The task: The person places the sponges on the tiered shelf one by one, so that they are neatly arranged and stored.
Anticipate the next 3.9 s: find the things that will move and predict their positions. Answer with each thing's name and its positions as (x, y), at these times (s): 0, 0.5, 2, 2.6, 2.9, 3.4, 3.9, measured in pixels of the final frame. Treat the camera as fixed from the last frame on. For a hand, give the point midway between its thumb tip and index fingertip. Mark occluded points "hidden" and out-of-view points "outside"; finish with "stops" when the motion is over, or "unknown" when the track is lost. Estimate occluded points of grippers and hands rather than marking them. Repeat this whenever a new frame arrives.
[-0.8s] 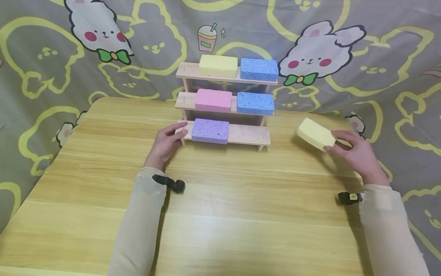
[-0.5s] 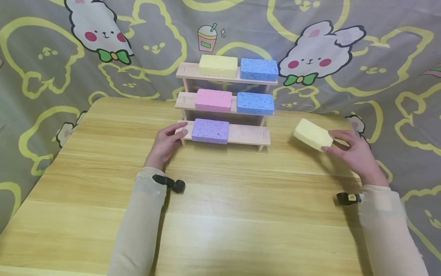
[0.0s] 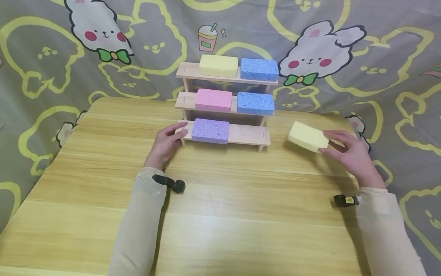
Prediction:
yellow sponge: (308, 137) (303, 138) (284, 138) (269, 137) (263, 136) (256, 134) (252, 134)
right hand: (325, 141) (321, 142) (301, 141) (285, 139) (279, 138) (271, 136) (267, 133)

